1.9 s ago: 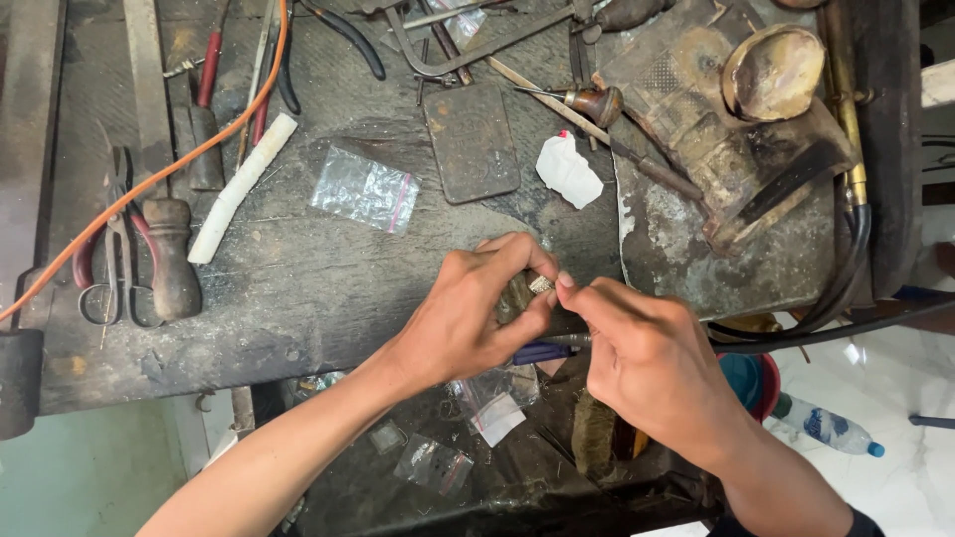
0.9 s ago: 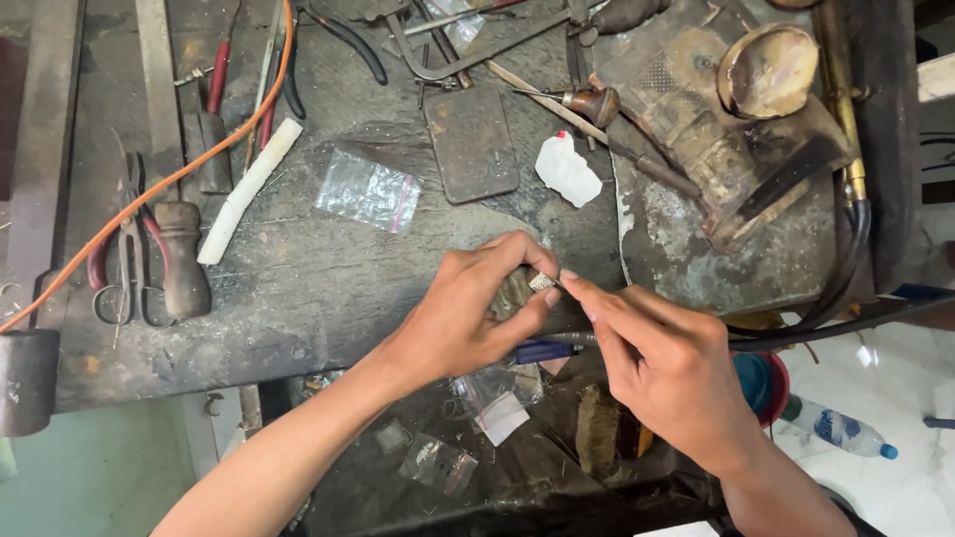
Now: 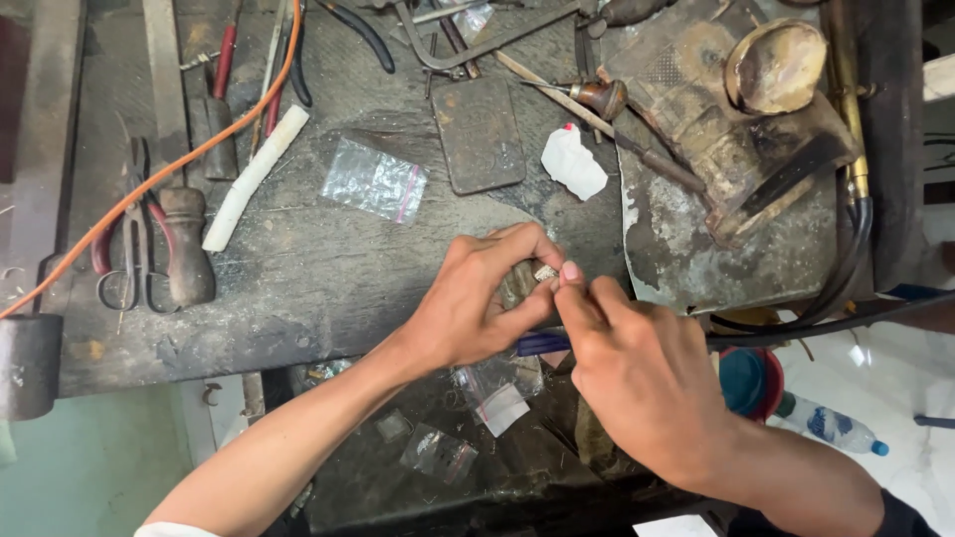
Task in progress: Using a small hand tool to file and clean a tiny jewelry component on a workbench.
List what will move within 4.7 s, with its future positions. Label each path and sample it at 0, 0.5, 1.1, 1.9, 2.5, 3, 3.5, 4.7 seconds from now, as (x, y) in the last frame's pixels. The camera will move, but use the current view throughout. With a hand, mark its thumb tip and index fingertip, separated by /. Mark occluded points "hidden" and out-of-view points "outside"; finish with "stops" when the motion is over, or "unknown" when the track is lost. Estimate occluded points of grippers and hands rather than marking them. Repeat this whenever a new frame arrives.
small square-faced silver jewelry piece: (546, 273) (546, 274) (546, 270) (543, 276) (540, 275) (541, 276) (541, 274) (500, 223)
thin dark metal hand tool: (581, 283) (603, 288) (639, 275) (637, 269) (617, 180) hidden hidden hidden
left hand: (555, 280)/(554, 274) (554, 289)/(553, 266) (551, 285)/(558, 265) (548, 290)/(560, 273) (549, 298)/(552, 270) (549, 296)/(553, 268) (550, 294)/(551, 268) (512, 237)/(506, 211)
right hand: (597, 319)/(571, 283) (598, 297)/(583, 263) (604, 288)/(649, 220) (608, 262)/(632, 278) (613, 194)/(611, 134) (549, 169)/(513, 151) (575, 186)/(542, 156) (598, 260)/(576, 235)

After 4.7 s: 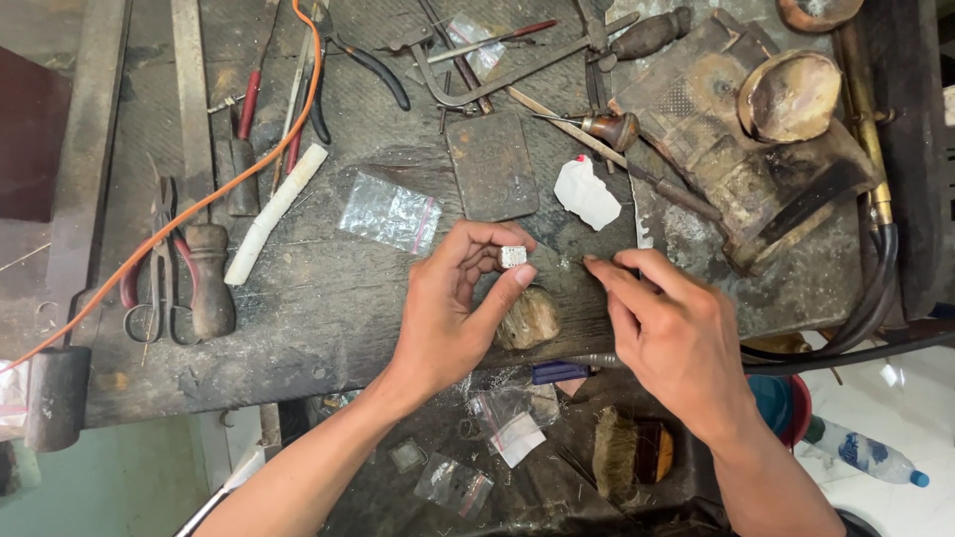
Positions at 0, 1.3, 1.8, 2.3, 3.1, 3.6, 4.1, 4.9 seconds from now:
small square-faced silver jewelry piece: (513, 257) (516, 258) (515, 257) (515, 257) (537, 276) (552, 294) (540, 278) (563, 307)
thin dark metal hand tool: hidden hidden hidden hidden hidden (593, 269) (594, 269) (591, 314)
left hand: (526, 271)/(520, 245) (528, 272)/(522, 246) (529, 274)/(521, 248) (527, 274)/(521, 247) (553, 294)/(551, 265) (565, 312)/(569, 290) (555, 297)/(555, 268) (576, 321)/(579, 306)
right hand: (614, 289)/(591, 265) (604, 293)/(584, 271) (614, 290)/(590, 270) (612, 288)/(589, 266) (612, 287)/(595, 263) (616, 291)/(594, 264) (617, 286)/(601, 259) (611, 329)/(597, 303)

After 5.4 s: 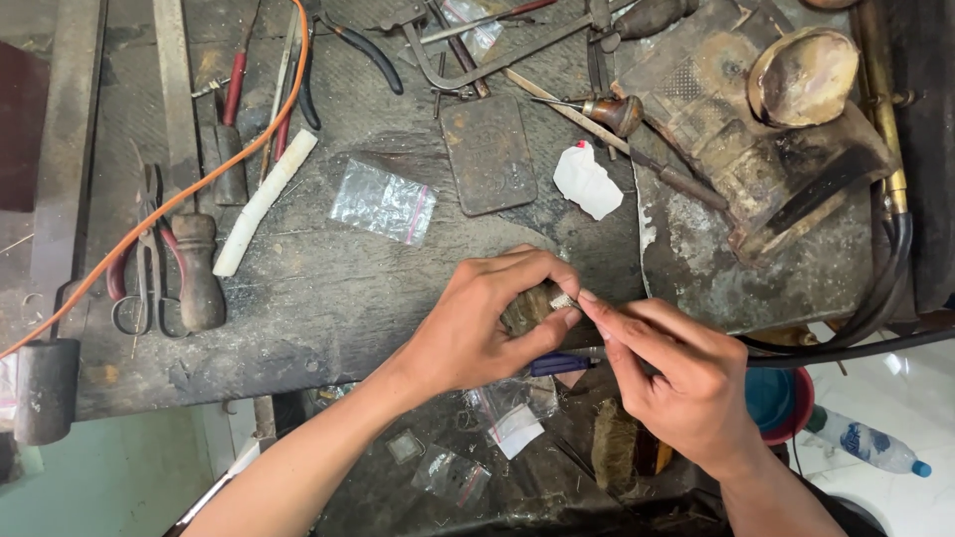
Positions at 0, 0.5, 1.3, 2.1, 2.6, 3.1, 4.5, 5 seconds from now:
right hand: (604, 322)/(587, 301) (603, 321)/(582, 299) (607, 316)/(585, 299) (597, 323)/(581, 310) (589, 329)/(583, 315) (598, 318)/(571, 338) (601, 335)/(576, 306) (614, 335)/(589, 297)

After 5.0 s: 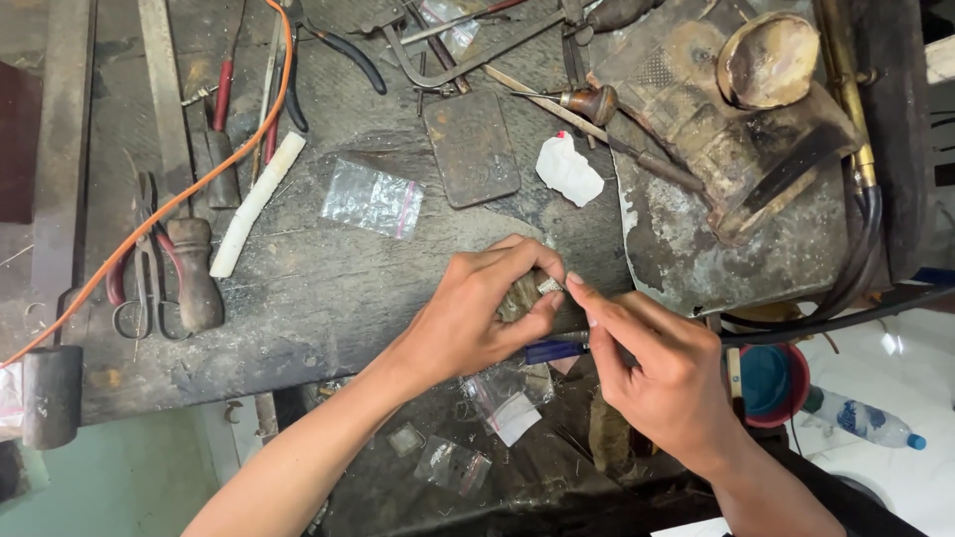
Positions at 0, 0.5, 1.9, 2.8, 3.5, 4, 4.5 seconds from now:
thin dark metal hand tool: (570, 292) hidden hidden hidden (596, 297) (585, 281) hidden
right hand: (600, 316)/(573, 280) (592, 313)/(567, 286) (585, 317)/(567, 292) (589, 310)/(565, 328) (605, 315)/(581, 274) (607, 298)/(576, 265) (598, 219)/(560, 186)

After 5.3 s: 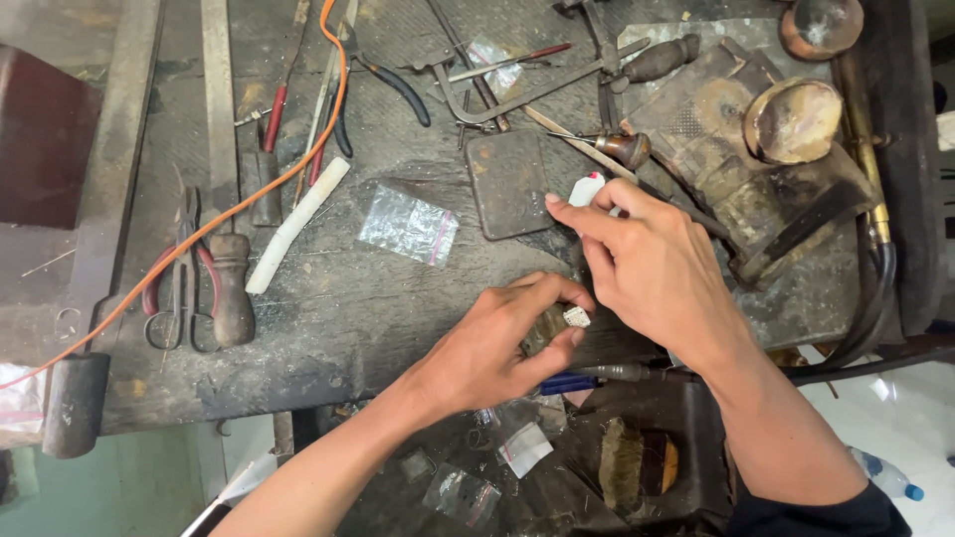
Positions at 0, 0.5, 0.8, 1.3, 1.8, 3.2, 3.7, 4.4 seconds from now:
small square-faced silver jewelry piece: (576, 316) (524, 259) (525, 260) (527, 261) stops
left hand: (579, 332)/(584, 309) (533, 272)/(533, 247) (535, 272)/(535, 247) (538, 275)/(535, 250) stops
right hand: (591, 232)/(552, 204) (626, 298)/(600, 272) (622, 298)/(599, 274) (618, 297)/(598, 275) (625, 304)/(599, 279) (628, 307)/(603, 274) (621, 310)/(597, 284) (621, 307)/(601, 276)

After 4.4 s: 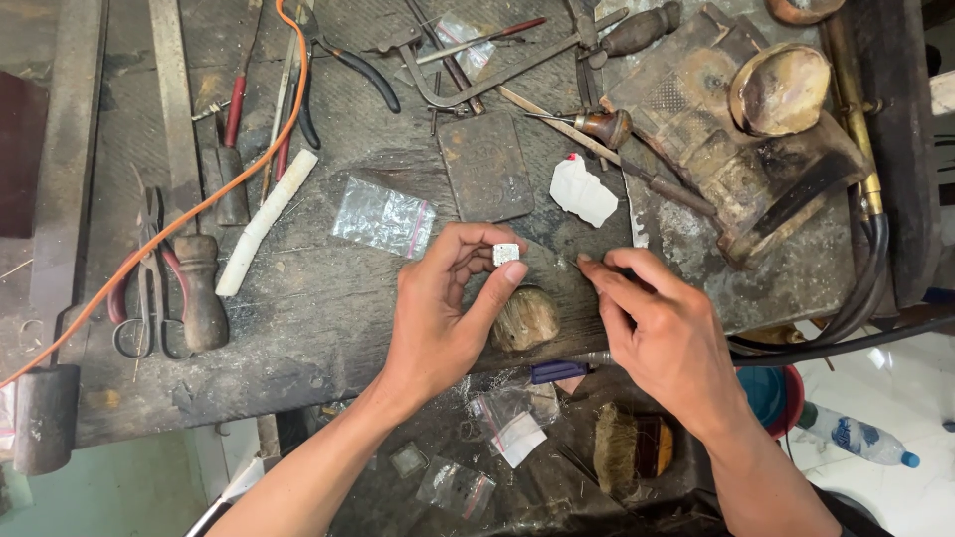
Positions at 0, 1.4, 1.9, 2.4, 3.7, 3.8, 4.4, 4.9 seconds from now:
small square-faced silver jewelry piece: (506, 254) (564, 309) stops
left hand: (519, 267)/(513, 243) (567, 319)/(575, 304) (575, 321)/(575, 305) (574, 320)/(574, 305) (563, 322)/(576, 311) stops
right hand: (605, 292)/(583, 261) (609, 327)/(591, 304) (605, 334)/(587, 308) (603, 332)/(585, 309) (597, 343)/(586, 326) (596, 343)/(584, 327) (593, 345)/(576, 322) (598, 336)/(583, 324)

